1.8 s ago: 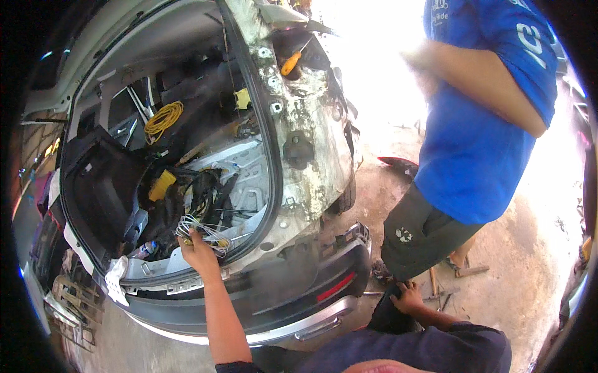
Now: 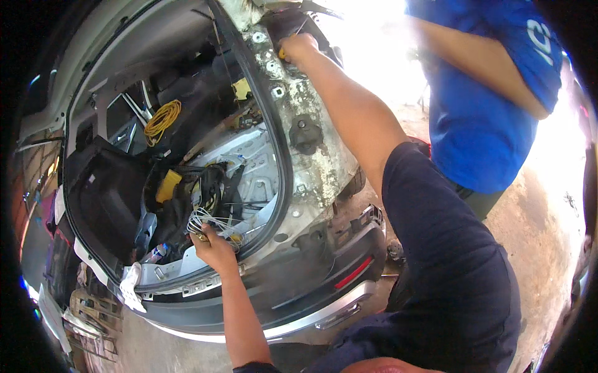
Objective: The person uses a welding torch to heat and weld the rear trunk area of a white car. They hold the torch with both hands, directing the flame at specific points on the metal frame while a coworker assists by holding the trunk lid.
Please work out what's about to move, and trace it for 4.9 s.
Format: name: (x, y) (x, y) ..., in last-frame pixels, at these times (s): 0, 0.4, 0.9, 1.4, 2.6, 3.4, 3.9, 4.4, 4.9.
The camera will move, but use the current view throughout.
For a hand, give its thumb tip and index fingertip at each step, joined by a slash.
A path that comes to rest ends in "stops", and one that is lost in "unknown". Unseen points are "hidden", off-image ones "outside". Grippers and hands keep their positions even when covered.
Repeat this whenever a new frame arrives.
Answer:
welding torch with coil of silver wire: (209, 228) (210, 227) (210, 228) (212, 227) (211, 226) (212, 225) (213, 224) (229, 212) (222, 213)
orange-handled screwdriver: (285, 50) (283, 53) (290, 56) hidden (298, 55) (424, 175) (409, 142) hidden hidden
left hand: (203, 226)/(203, 226) (206, 226)/(206, 227) (205, 225)/(206, 226) (206, 224)/(209, 228) (206, 220)/(208, 223) (205, 223)/(209, 229) (209, 222)/(212, 227) (237, 220)/(229, 216) (220, 216)/(212, 221)
right hand: (279, 48)/(285, 52) (278, 54)/(281, 55) (282, 44)/(287, 51) (292, 54)/(293, 51) (287, 42)/(288, 48) (417, 186)/(415, 173) (409, 157)/(401, 135) (412, 219)/(400, 210) (380, 253)/(372, 246)

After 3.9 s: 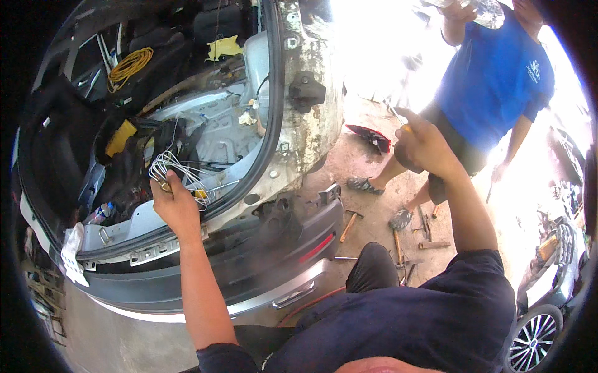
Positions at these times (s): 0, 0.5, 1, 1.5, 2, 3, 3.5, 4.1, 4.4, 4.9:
welding torch with coil of silver wire: (174, 175) (192, 165) (185, 163) (138, 186) (124, 183) (153, 184) (180, 176) (184, 169) (186, 169) (188, 167)
orange-handled screwdriver: (404, 125) hidden hidden hidden (368, 258) stops
wooden-handled body hammer: (349, 225) (349, 225) (349, 225) (349, 225) (349, 225) (361, 214) (394, 60) outside (362, 6) outside
left hand: (169, 172)/(171, 179) (200, 175)/(190, 170) (182, 167)/(172, 172) (160, 190)/(160, 197) (126, 180)/(119, 181) (155, 187)/(153, 195) (177, 176)/(166, 179) (182, 173)/(176, 178) (185, 173)/(178, 175) (188, 173)/(175, 171)
right hand: (404, 138)/(398, 117) (383, 200)/(371, 190) (336, 234)/(327, 226) (383, 261)/(382, 253) (379, 271)/(378, 267) (358, 227)/(359, 227) (400, 74)/(394, 58) (370, 5)/(361, 0) (377, 1)/(372, 1) outside

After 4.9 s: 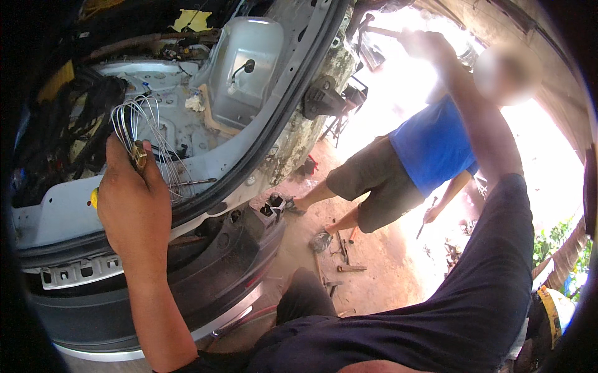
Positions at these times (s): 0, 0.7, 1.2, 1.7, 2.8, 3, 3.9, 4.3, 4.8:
welding torch with coil of silver wire: (143, 142) (134, 143) (138, 142) (138, 140) (126, 153) (134, 146) (100, 148) (92, 144) (111, 146)
wooden-handled body hammer: (385, 32) (371, 37) (384, 32) (384, 24) (360, 50) (359, 101) (285, 289) (281, 284) (283, 244)
left hand: (141, 150)/(120, 143) (134, 152)/(118, 144) (137, 152)/(119, 144) (136, 150)/(121, 142) (129, 150)/(113, 156) (135, 144)/(119, 149) (102, 150)/(82, 153) (98, 145)/(80, 151) (114, 146)/(96, 161)
right hand: (401, 39)/(408, 36) (397, 38)/(397, 29) (405, 37)/(404, 31) (402, 35)/(400, 29) (383, 66)/(392, 68) (374, 122)/(371, 127) (295, 297)/(297, 294) (293, 287)/(294, 286) (298, 247)/(293, 250)

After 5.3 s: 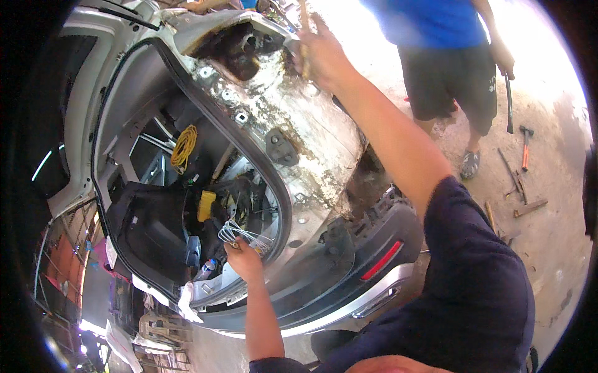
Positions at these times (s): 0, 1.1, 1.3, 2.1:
wooden-handled body hammer: (305, 21) outside (283, 16) (284, 3)
right hand: (304, 40)/(308, 29) (279, 35)/(277, 14) (282, 38)/(278, 14) (262, 35)/(279, 11)

